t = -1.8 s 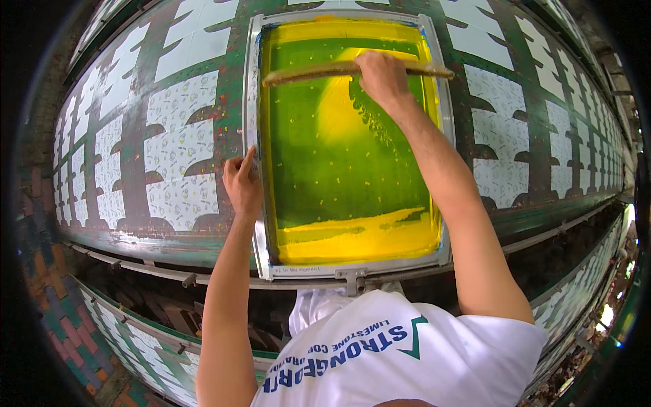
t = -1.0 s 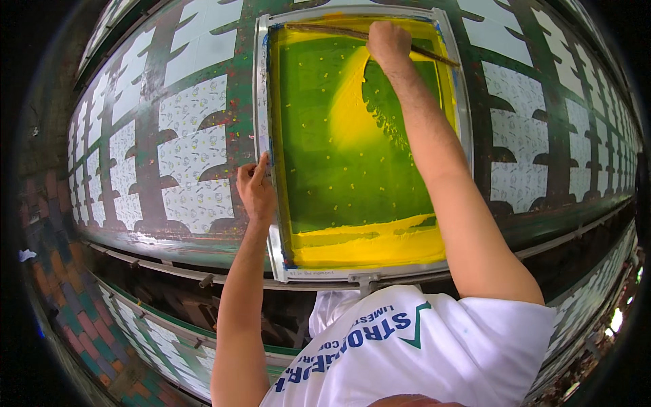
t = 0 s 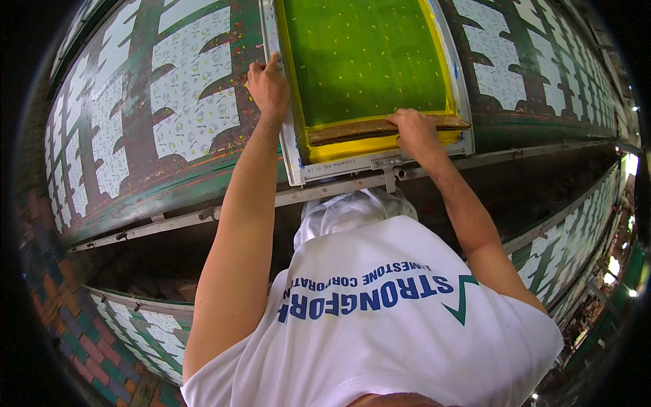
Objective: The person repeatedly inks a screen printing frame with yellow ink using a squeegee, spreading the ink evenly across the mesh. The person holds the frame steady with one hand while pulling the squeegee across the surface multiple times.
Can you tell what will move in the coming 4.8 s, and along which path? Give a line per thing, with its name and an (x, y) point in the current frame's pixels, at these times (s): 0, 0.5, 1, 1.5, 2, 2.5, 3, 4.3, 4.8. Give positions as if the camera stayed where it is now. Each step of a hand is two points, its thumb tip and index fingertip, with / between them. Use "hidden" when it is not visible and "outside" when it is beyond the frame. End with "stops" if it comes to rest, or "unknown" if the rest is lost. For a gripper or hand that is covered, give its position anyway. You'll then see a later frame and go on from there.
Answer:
wooden squeegee: (389, 127) (394, 134) (385, 155) (385, 158) (385, 160) (424, 150) (499, 144) (500, 132) (503, 130)
metal screen printing frame with green mesh: (364, 56) (366, 58) (359, 61) (369, 53) (370, 51) (409, 43) (485, 57) (479, 60) (485, 62)
left hand: (273, 72)/(276, 54) (285, 65)/(276, 53) (273, 68)/(264, 57) (268, 71)/(259, 60) (269, 73)/(259, 61) (286, 49)/(275, 38) (418, 52)/(408, 38) (434, 52)/(427, 44) (436, 53)/(431, 44)
right hand: (402, 130)/(390, 119) (407, 136)/(397, 128) (396, 161)/(385, 144) (452, 102)/(457, 93) (450, 102)/(458, 91) (480, 94)/(486, 82) (526, 104)/(529, 96) (517, 138)/(512, 128) (518, 133)/(512, 124)

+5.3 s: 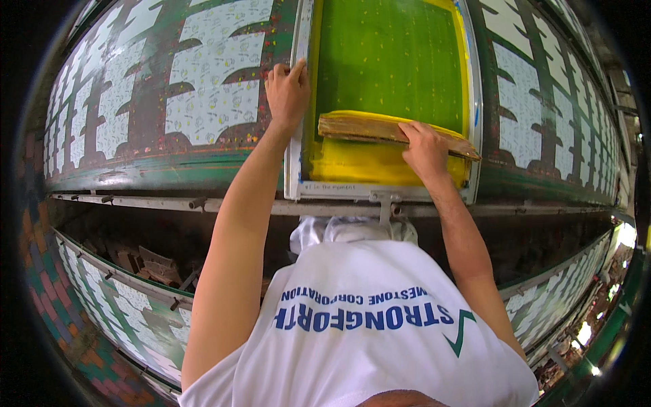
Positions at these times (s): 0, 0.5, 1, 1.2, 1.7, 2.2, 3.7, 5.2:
wooden squeegee: (399, 132) (397, 2) outside outside (395, 140) (398, 165) (384, 193) (506, 196)
metal screen printing frame with green mesh: (389, 81) (384, 77) (383, 79) (388, 82) (388, 92) (391, 89) (399, 79) (515, 112)
left hand: (305, 71)/(303, 62) (294, 80)/(296, 67) (292, 80)/(295, 68) (295, 77)/(297, 66) (300, 70)/(301, 62) (308, 74)/(301, 60) (279, 80)/(276, 66) (468, 100)/(466, 91)
right hand: (411, 140)/(403, 125) (395, 9)/(395, 6) outside (398, 5)/(401, 1) (410, 144)/(401, 135) (409, 168)/(402, 160) (464, 148)/(474, 140) (536, 165)/(542, 155)

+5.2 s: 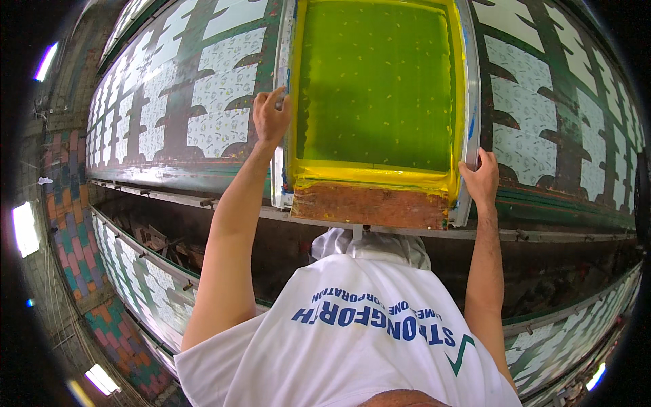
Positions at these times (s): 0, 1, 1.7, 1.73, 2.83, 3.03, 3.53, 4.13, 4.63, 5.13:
wooden squeegee: (369, 206) (369, 196) (382, 65) (382, 57) (382, 34) (382, 86) (375, 178) (372, 201) (373, 208) (373, 207)
metal screen printing frame with green mesh: (376, 90) (376, 104) (374, 102) (375, 103) (373, 114) (373, 114) (376, 102) (382, 102) (376, 100) (382, 94)
left hand: (287, 99)/(283, 90) (298, 98)/(296, 84) (291, 112)/(295, 92) (291, 112)/(295, 92) (286, 109)/(293, 88) (290, 108)/(294, 87) (292, 100)/(298, 83) (296, 97)/(292, 84) (287, 98)/(285, 85) (285, 100)/(282, 86)
right hand: (462, 163)/(480, 147) (384, 211)/(373, 187) (391, 74)/(389, 67) (390, 66)/(388, 59) (391, 40)/(391, 35) (394, 91)/(384, 83) (387, 185)/(380, 174) (383, 211)/(377, 193) (435, 186)/(441, 184) (454, 160)/(471, 155)

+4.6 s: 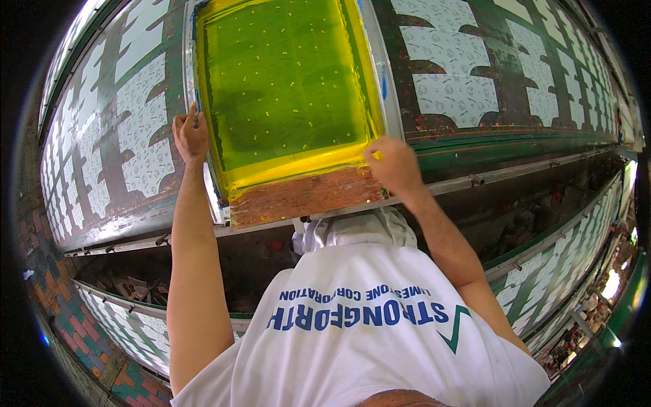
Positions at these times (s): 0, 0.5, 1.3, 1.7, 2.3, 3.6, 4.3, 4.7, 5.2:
wooden squeegee: (307, 196) (308, 196) (380, 176) (459, 164) (467, 166) (466, 156) (434, 11) (428, 3) outside
metal screen printing frame with green mesh: (287, 86) (288, 79) (353, 53) (435, 56) (444, 64) (445, 72) (442, 67) stops
left hand: (201, 115)/(195, 102) (199, 117)/(193, 104) (236, 86)/(217, 72) (340, 65)/(319, 47) (359, 71)/(349, 54) (372, 67)/(370, 56) (369, 74)/(369, 61) stops
right hand: (364, 156)/(370, 152) (381, 123)/(398, 113) (450, 106)/(460, 99) (498, 111)/(504, 104) (501, 116)/(506, 106) (475, 158)/(468, 143) (436, 18)/(428, 11) (425, 8)/(425, 4) outside

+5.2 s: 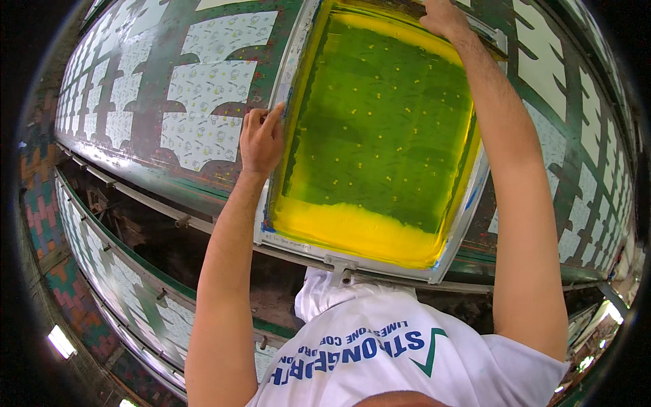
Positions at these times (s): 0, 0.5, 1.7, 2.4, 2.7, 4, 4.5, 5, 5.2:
wooden squeegee: (419, 10) (404, 86) (353, 247) (349, 253) (348, 253) (481, 275) (487, 276) stops
metal screen printing frame with green mesh: (378, 130) (378, 142) (386, 131) (392, 130) (387, 130) (521, 181) (522, 189) (514, 199) (522, 201)
left hand: (275, 120)/(282, 105) (279, 115)/(284, 101) (288, 112)/(285, 96) (276, 111)/(275, 96) (277, 114)/(276, 97) (455, 155)/(456, 140) (464, 163)/(464, 150) stops
right hand: (427, 20)/(431, 16) (409, 95)/(408, 87) (360, 261)/(354, 238) (445, 220)/(468, 207) (446, 214)/(468, 202) (534, 240)/(544, 231) (535, 242)/(545, 232) (533, 241)/(544, 231) (527, 254)/(541, 243)

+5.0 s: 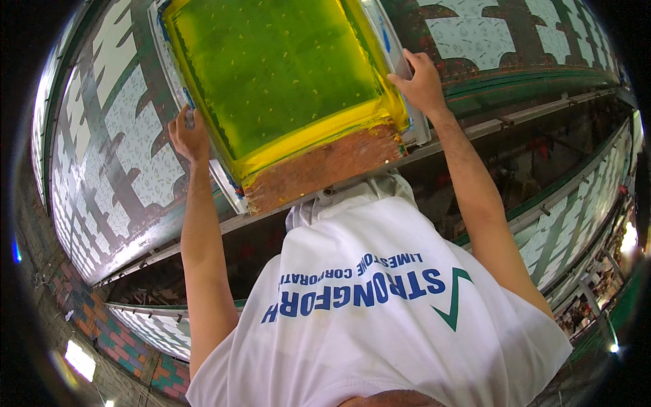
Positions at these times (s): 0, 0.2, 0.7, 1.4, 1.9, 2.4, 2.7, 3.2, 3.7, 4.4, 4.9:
wooden squeegee: (323, 169) (322, 169) (317, 159) (281, 57) outside outside outside (269, 1) (310, 114) (322, 149) (328, 167)
metal screen printing frame with green mesh: (281, 69) (279, 65) (283, 67) (268, 61) (271, 58) (274, 55) (277, 53) (280, 62) (286, 68) (282, 64) (283, 62)
left hand: (197, 111)/(187, 106) (198, 111)/(188, 106) (200, 104)/(194, 100) (203, 114)/(195, 96) (199, 123)/(194, 103) (196, 123)/(193, 103) (195, 124)/(193, 104) (194, 122)/(192, 103) (198, 112)/(193, 96) (204, 103)/(191, 94) (196, 110)/(185, 101)
right hand: (393, 75)/(406, 50) (373, 100)/(382, 69) (339, 167)/(315, 153) (297, 62)/(283, 53) outside outside outside (273, 6)/(277, 2) (321, 118)/(316, 110) (337, 153)/(324, 143) (350, 171)/(335, 147)

